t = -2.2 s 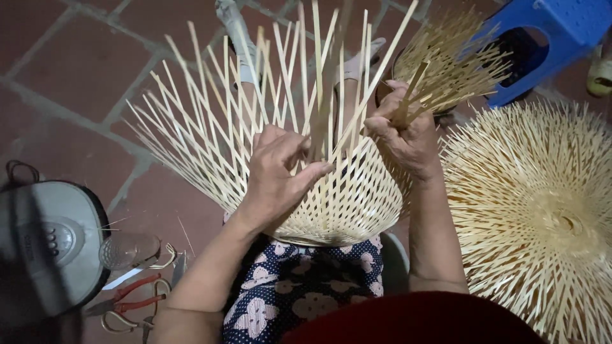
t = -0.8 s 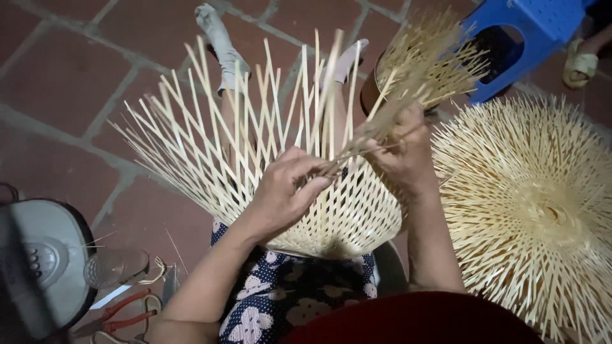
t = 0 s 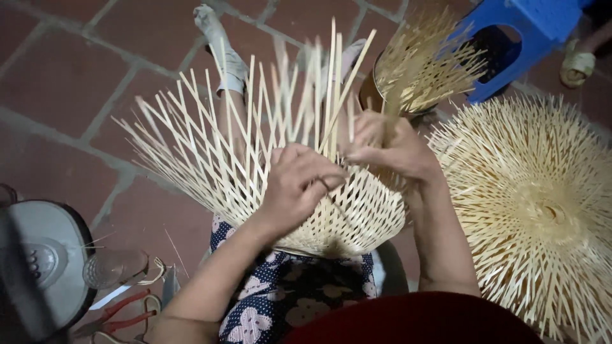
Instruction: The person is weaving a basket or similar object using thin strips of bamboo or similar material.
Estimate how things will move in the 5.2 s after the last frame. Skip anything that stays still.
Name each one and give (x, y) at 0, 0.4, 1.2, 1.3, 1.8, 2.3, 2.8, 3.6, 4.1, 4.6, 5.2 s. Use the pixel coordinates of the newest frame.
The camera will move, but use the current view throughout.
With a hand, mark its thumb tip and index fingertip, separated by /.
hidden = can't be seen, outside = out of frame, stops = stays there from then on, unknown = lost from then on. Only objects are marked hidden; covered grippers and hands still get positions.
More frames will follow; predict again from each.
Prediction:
left hand: (338, 177)/(347, 176) (331, 182)/(331, 174) (335, 171)/(336, 173) (334, 169)/(334, 170) (298, 156)/(288, 128) (301, 171)/(301, 147) (315, 174)/(308, 147) (345, 185)/(348, 181) (356, 191)/(354, 185) (358, 191)/(357, 186) (342, 188)/(338, 181)
right hand: (355, 158)/(354, 150) (351, 143)/(358, 135) (342, 154)/(349, 153) (352, 163)/(354, 158) (357, 139)/(364, 143) (359, 139)/(366, 140) (346, 137)/(352, 139) (357, 124)/(353, 118) (351, 156)/(355, 145) (355, 154)/(359, 136) (362, 157)/(365, 141)

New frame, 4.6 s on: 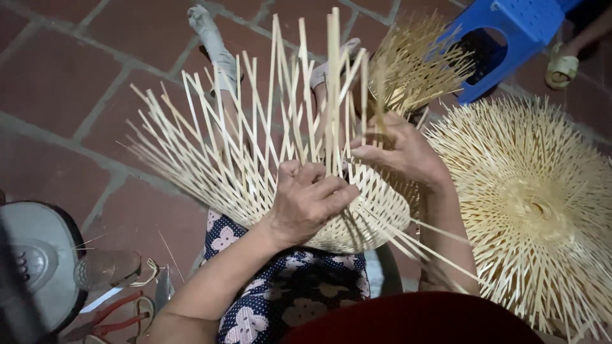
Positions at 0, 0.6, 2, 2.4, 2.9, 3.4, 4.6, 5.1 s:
partly woven bamboo basket: (322, 199) (322, 200) (320, 201) (321, 204) (316, 196) (311, 196) (308, 198) (315, 198)
left hand: (355, 192)/(354, 187) (339, 189)/(335, 182) (342, 188)/(344, 188) (333, 189)/(333, 183) (296, 164)/(292, 131) (299, 162)/(293, 123) (303, 188)/(304, 157) (316, 187)/(314, 161)
right hand: (352, 155)/(355, 137) (359, 158)/(362, 142) (346, 163)/(347, 152) (352, 155)/(361, 142) (364, 144)/(371, 147) (361, 146)/(365, 144) (361, 145)/(365, 145) (352, 146)/(363, 147)

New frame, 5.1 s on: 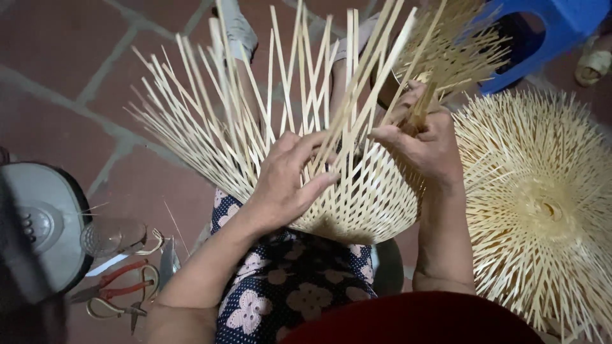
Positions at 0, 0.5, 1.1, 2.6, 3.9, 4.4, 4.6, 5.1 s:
left hand: (332, 173)/(333, 146) (359, 177)/(364, 180) (350, 173)/(357, 172) (353, 172)/(361, 175) (310, 149)/(309, 106) (303, 161)/(298, 139) (310, 161)/(315, 143) (318, 178)/(315, 170)
right hand: (374, 133)/(386, 136) (372, 147)/(373, 119) (379, 155)/(381, 147) (370, 154)/(375, 126) (386, 137)/(389, 134) (388, 134)/(390, 131) (384, 135)/(388, 133) (382, 135)/(386, 133)

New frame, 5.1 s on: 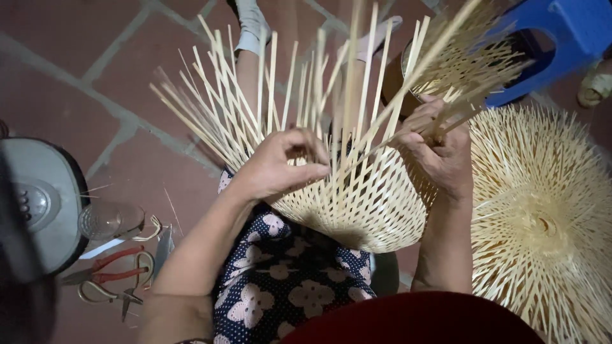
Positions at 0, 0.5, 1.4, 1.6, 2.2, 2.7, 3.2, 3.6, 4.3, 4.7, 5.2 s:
left hand: (329, 173)/(326, 164) (344, 170)/(342, 137) (349, 176)/(347, 152) (351, 180)/(347, 170) (351, 175)/(365, 180) (365, 179)/(365, 179) (359, 182)/(358, 180) (354, 177)/(360, 177) (367, 179)/(367, 180) (365, 176)/(365, 176) (361, 173)/(355, 164)
right hand: (398, 135)/(401, 133) (397, 132)/(401, 137) (389, 135)/(397, 140) (390, 138)/(397, 140) (382, 151)/(395, 141) (396, 165)/(397, 156) (390, 148)/(393, 135) (388, 145)/(398, 138) (381, 153)/(383, 142) (374, 150)/(379, 142) (385, 162)/(386, 147)

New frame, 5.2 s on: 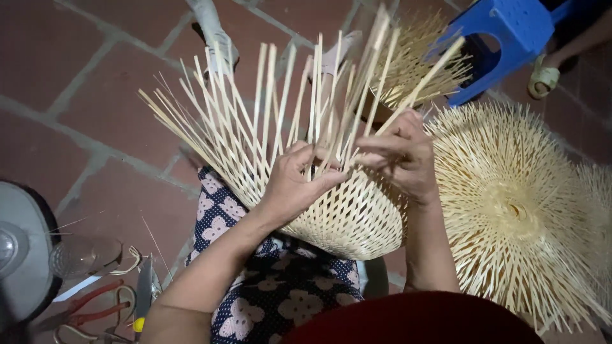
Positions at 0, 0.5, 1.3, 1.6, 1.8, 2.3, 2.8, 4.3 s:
partly woven bamboo basket: (320, 201) (358, 148) (304, 179) (305, 181) (307, 182) (308, 180) (305, 185) (304, 183)
left hand: (342, 177)/(336, 169) (369, 120)/(386, 111) (341, 184)/(342, 174) (348, 184)/(352, 175) (346, 180)/(349, 176) (330, 178)/(328, 174) (343, 186)/(342, 183) (304, 164)/(299, 131)
right hand: (363, 164)/(363, 150) (438, 101)/(426, 98) (354, 141)/(353, 131) (346, 154)/(357, 139) (344, 154)/(346, 130) (352, 145)/(358, 138) (347, 155)/(353, 146) (356, 142)/(365, 149)

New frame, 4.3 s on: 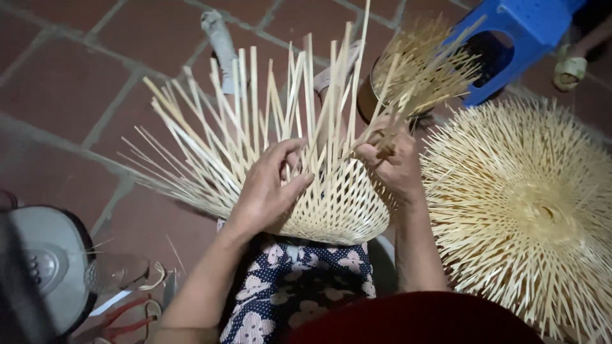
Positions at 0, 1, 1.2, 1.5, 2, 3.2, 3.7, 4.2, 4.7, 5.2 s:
left hand: (306, 173)/(299, 141) (297, 175)/(300, 164) (295, 175)/(293, 158) (298, 174)/(297, 169) (283, 173)/(291, 168) (289, 172)/(291, 168) (301, 176)/(295, 162) (300, 182)/(294, 176) (300, 173)/(299, 171) (299, 172)/(301, 165)
right hand: (356, 147)/(367, 153) (349, 151)/(362, 151) (342, 157)/(356, 157) (342, 158)/(356, 156) (340, 157)/(350, 155) (342, 156)/(350, 155) (349, 147)/(359, 151) stops

